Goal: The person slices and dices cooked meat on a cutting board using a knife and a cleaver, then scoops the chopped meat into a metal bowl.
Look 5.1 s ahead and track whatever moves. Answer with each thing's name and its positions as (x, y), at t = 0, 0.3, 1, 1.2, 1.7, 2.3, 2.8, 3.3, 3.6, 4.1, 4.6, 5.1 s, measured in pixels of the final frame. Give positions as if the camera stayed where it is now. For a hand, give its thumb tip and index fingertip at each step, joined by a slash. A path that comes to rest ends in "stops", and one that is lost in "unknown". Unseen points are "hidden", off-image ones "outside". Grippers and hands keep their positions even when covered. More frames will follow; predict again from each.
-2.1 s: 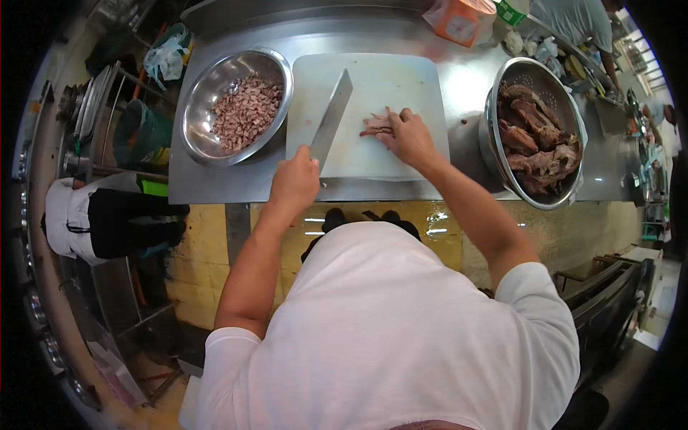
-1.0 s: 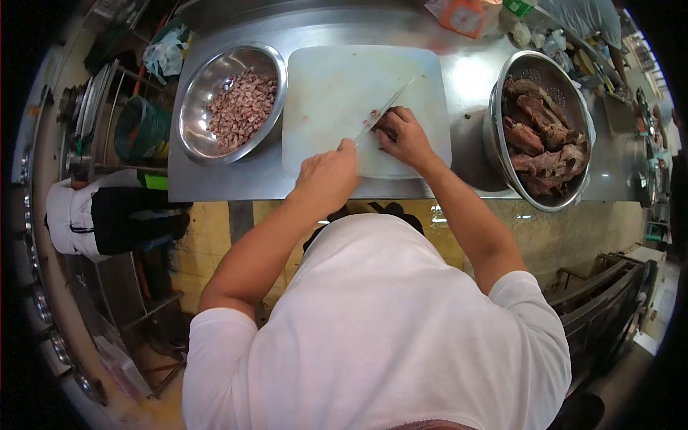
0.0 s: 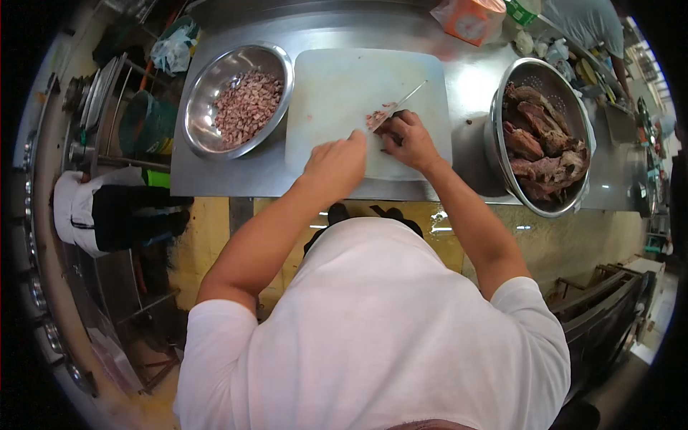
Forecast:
steel cleaver with wooden handle: (389, 114) (391, 111) (395, 112) (399, 112) (398, 114) (393, 111) (405, 116) (402, 113) (400, 112) (382, 112) (392, 111) (392, 108)
portion of cooked meat pieces: (385, 123) (386, 123) (388, 121) (388, 120) (388, 120) (388, 131) (391, 128) (393, 128) (397, 133) (401, 136) stops
left hand: (349, 156)/(350, 148) (353, 150)/(355, 139) (355, 151)/(356, 141) (362, 148)/(362, 139) (356, 154)/(356, 144) (365, 143)/(358, 139) (368, 153)/(369, 142) (368, 144)/(365, 136) (365, 141)/(361, 134) (359, 138)/(354, 125) (368, 141)/(362, 131) (366, 137)/(362, 128)
right hand: (388, 136)/(384, 125) (388, 137)/(385, 127) (389, 135)/(389, 126) (389, 137)/(389, 128) (392, 137)/(392, 130) (394, 154)/(399, 128) (391, 149)/(400, 129) (391, 150)/(402, 127) (391, 151)/(404, 127) (394, 151)/(406, 128) (400, 147)/(412, 133) (394, 150)/(406, 128)

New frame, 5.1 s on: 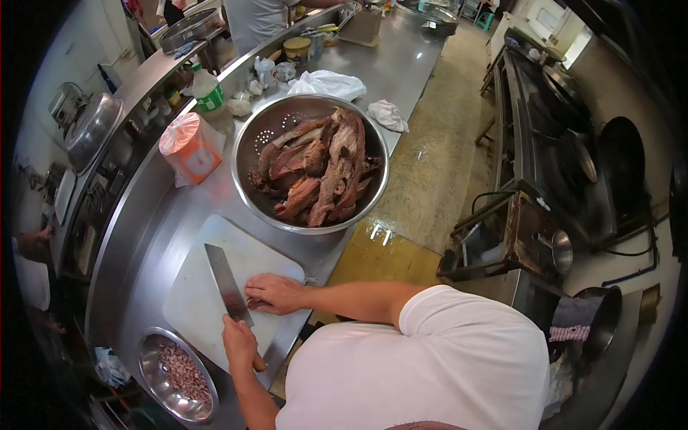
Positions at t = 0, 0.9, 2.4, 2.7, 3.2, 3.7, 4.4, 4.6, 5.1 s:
steel cleaver with wooden handle: (229, 290) (230, 292) (239, 292) (241, 285) (241, 279) (237, 287) (237, 286) (238, 294) (236, 277)
right hand: (260, 310)/(246, 294) (262, 309)/(244, 296) (255, 309)/(250, 303) (256, 308)/(252, 302) (254, 308)/(249, 301) (257, 306)/(249, 303) (257, 304)/(252, 295) (247, 270)/(246, 264) (250, 268)/(247, 268)

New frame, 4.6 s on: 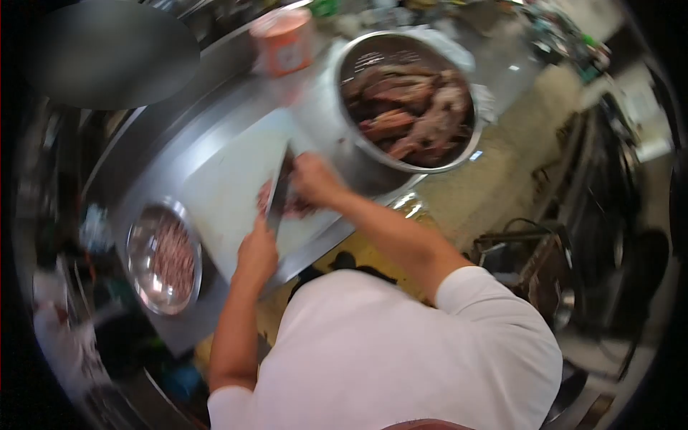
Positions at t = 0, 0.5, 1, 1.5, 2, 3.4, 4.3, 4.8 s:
steel cleaver with wooden handle: (278, 193) (285, 175) (282, 195) (290, 190) (292, 178) (294, 183) (292, 192) (296, 193)
left hand: (268, 236)/(262, 221) (270, 212)/(264, 210) (267, 238)/(261, 232) (275, 234)/(269, 229) (273, 224)/(267, 220) (278, 223)/(272, 222) (274, 237)/(268, 232) (279, 241)/(276, 236)
right hand: (296, 175)/(296, 168) (299, 174)/(296, 172) (290, 216)/(292, 201) (291, 214)/(292, 205) (291, 214)/(295, 204) (299, 215)/(297, 205) (302, 210)/(300, 205) (305, 209)/(301, 202)

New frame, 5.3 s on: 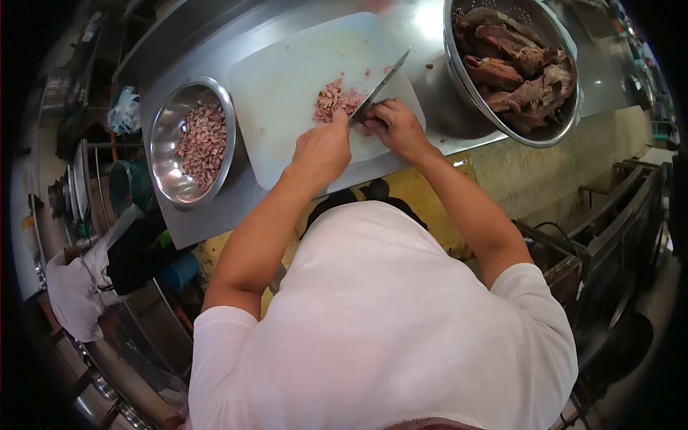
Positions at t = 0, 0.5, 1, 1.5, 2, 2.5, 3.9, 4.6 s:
steel cleaver with wooden handle: (373, 95) (372, 96) (371, 106) (377, 106) (382, 105) (378, 119) (387, 130) (319, 115)
portion of cooked meat pieces: (341, 104) (338, 107) (339, 109) (343, 109) (343, 109) (346, 111) (348, 113) (342, 119)
left hand: (336, 139)/(334, 131) (345, 134)/(337, 130) (334, 155)/(329, 146) (342, 154)/(338, 147) (343, 150)/(342, 142) (345, 162)/(335, 160) (356, 168)/(345, 162) (300, 159)/(293, 156)
right hand: (370, 123)/(369, 114) (373, 129)/(372, 118) (375, 128)/(374, 121) (377, 127)/(374, 121) (384, 127)/(382, 120) (390, 129)/(388, 123) (401, 133)/(400, 128) (348, 149)/(350, 76)

